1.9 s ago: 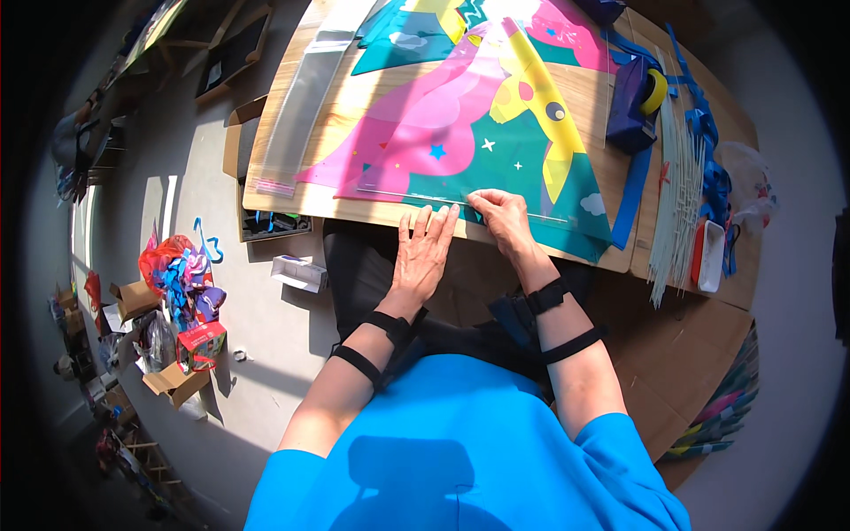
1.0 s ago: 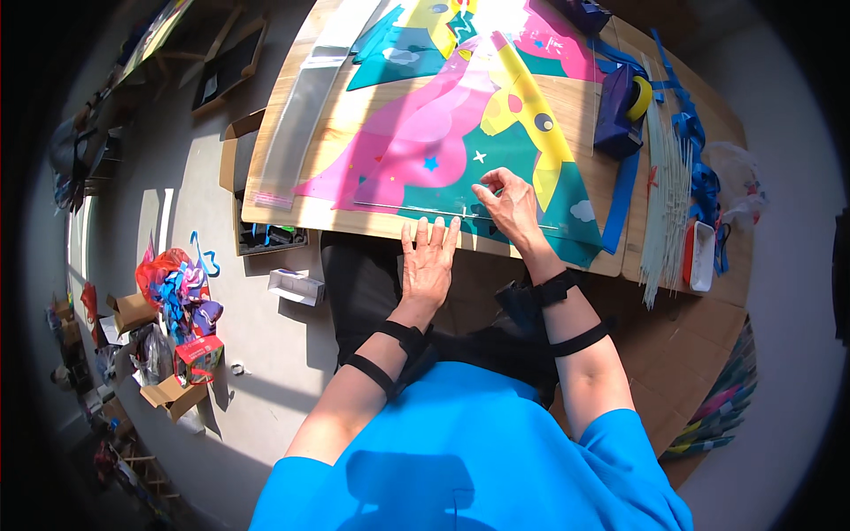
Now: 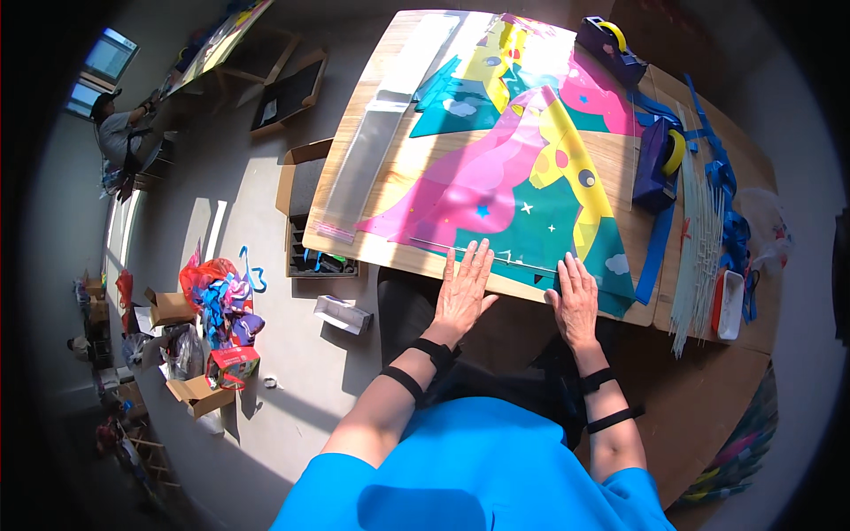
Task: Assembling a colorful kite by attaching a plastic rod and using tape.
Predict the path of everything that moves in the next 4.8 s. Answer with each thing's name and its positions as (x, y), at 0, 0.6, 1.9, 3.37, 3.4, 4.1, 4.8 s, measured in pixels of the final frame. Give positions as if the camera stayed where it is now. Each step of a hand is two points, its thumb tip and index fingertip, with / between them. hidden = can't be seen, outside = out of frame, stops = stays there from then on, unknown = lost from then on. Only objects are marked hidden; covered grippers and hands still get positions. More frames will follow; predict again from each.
colorful cartoon kite sheet: (511, 202) (532, 200) (576, 233) (523, 168) (526, 168) (522, 196) (516, 198)
left hand: (496, 298)/(491, 251) (439, 283)/(451, 250) (481, 261)/(481, 261) (527, 246)/(533, 250) (525, 250)/(531, 256) (481, 296)/(476, 251) (475, 293)/(480, 250)
right hand: (551, 290)/(562, 262) (600, 288)/(634, 271) (707, 335)/(677, 294) (617, 248)/(627, 232) (618, 254)/(629, 239) (533, 271)/(547, 237) (621, 197)/(627, 195)

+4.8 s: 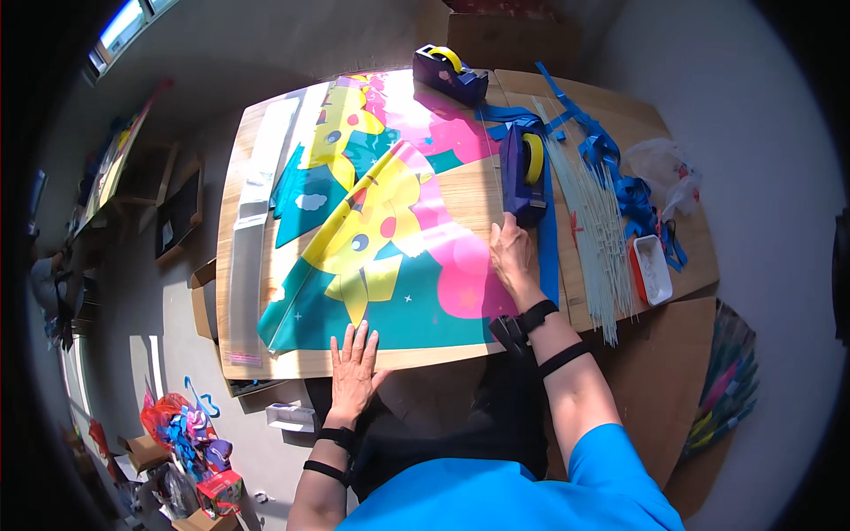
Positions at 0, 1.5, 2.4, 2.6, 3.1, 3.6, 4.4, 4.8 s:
thin white plastic rod with connector: (497, 186) (438, 344) (431, 341) (432, 341) stops
left hand: (388, 371)/(375, 333) (425, 355)/(423, 333) (435, 339)/(435, 335) (429, 333)/(429, 323) (436, 346)/(432, 335) stops
right hand: (498, 226)/(504, 220) (498, 338)/(498, 334) (495, 338)/(491, 335) (495, 336)/(493, 333) (476, 338)/(474, 336) stops

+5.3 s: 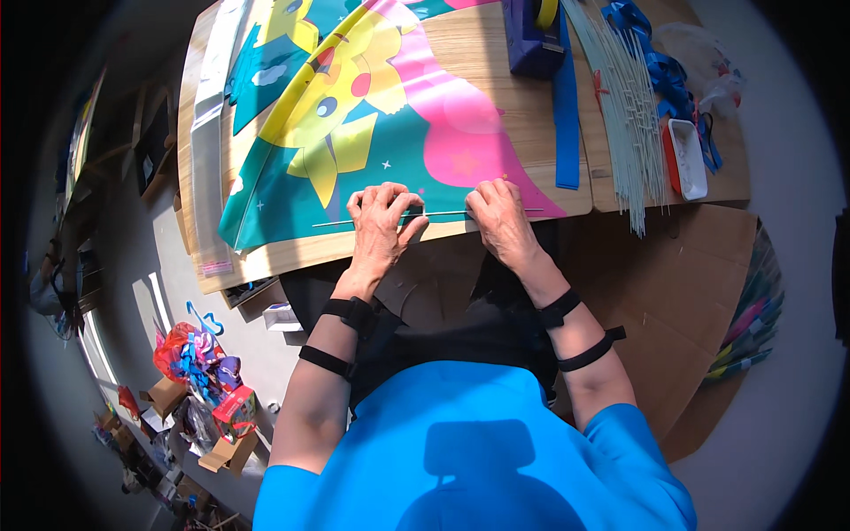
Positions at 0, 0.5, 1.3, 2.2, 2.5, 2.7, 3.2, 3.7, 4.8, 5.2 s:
right hand: (483, 214)/(474, 206) (484, 215)/(474, 206) (478, 210)/(475, 204) (482, 212)/(476, 206) (480, 211)/(473, 205) (480, 211)/(473, 205) (481, 211)/(474, 204) (470, 215)/(472, 203) (472, 212)/(467, 202) (462, 214)/(466, 202)

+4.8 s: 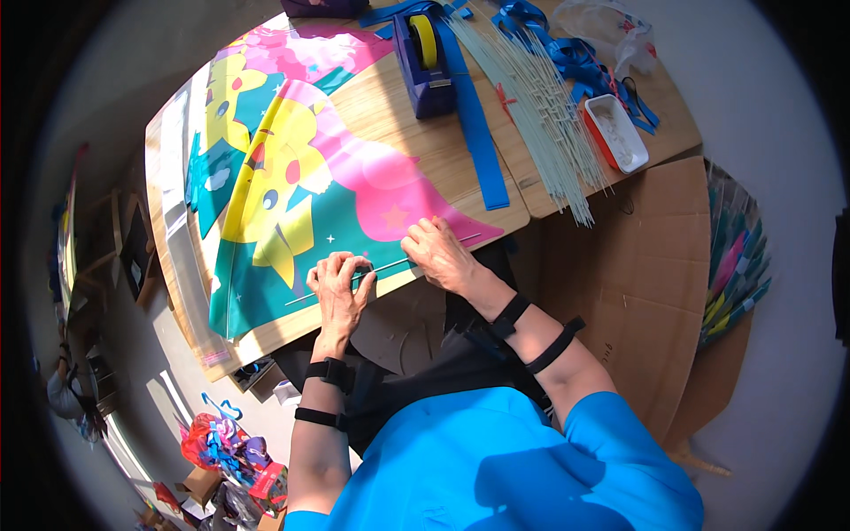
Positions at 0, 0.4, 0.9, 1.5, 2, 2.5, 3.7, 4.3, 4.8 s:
thin white plastic rod: hidden hidden hidden (545, 80) (549, 79) (553, 81) (458, 197) stops
left hand: (372, 277)/(366, 266) (374, 280)/(366, 259) (363, 285)/(349, 259) (401, 309)/(396, 288) (412, 325)/(415, 315) (419, 324)/(421, 316) (478, 275)/(477, 273) (480, 270)/(478, 273) (483, 275)/(484, 279)
right hand: (419, 257)/(411, 250) (411, 262)/(411, 250) (564, 146)/(568, 148) (572, 132)/(572, 135) (566, 135)/(566, 140) (561, 139)/(558, 143) (481, 287)/(480, 286) (481, 293)/(480, 291) (450, 77)/(450, 82)

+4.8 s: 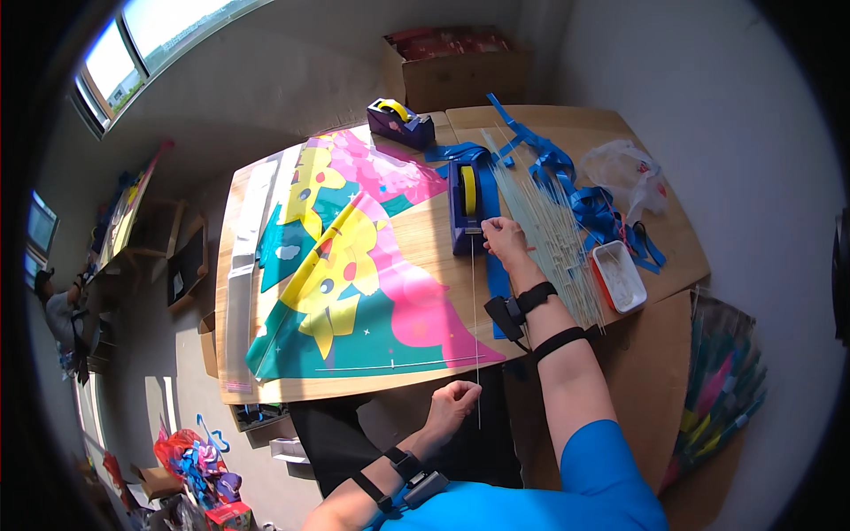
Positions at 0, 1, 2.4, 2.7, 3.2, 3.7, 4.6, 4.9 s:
strip of clear tape: (474, 231) (483, 315) (487, 335) (483, 335) (480, 337) (419, 371) (384, 438) (387, 435)
left hand: (479, 388)/(480, 392) (484, 380)/(486, 385) (474, 241)/(471, 253) (475, 239)/(474, 247) (470, 248)/(468, 257) (329, 279)/(327, 285) (301, 414)/(300, 412) (298, 418)/(298, 411)
right hand: (482, 222)/(483, 226) (496, 388)/(495, 388) (498, 439)/(498, 439) (493, 439)/(493, 439) (488, 441)/(488, 439) (514, 432)/(516, 427) (485, 447)/(489, 441) (495, 444)/(497, 438)

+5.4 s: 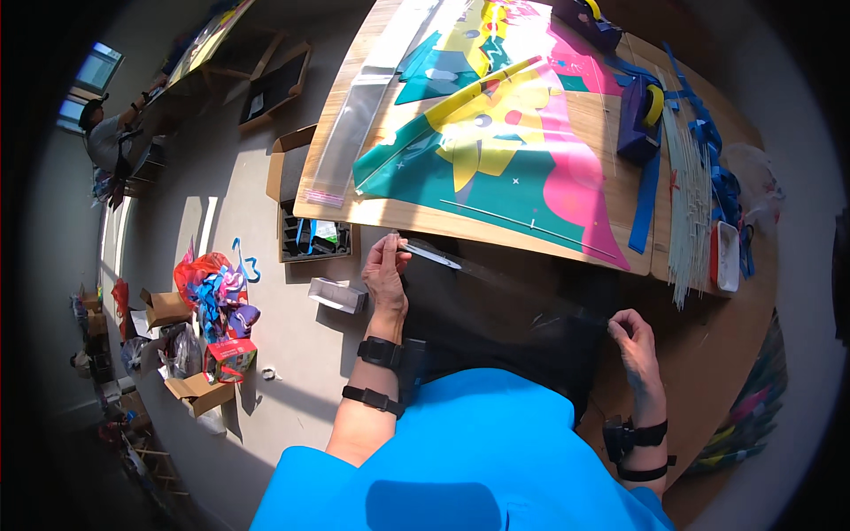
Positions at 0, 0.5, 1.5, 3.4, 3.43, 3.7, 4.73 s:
strip of clear tape: (507, 285) (522, 260) (528, 274) (528, 234) stops
left hand: (390, 237)/(396, 236) (392, 222)/(394, 224) (408, 241)/(409, 238) (426, 203)/(425, 206) stops
right hand: (610, 325)/(613, 325) (620, 294)/(621, 294) (632, 306)/(633, 306) (624, 266)/(634, 260) stops

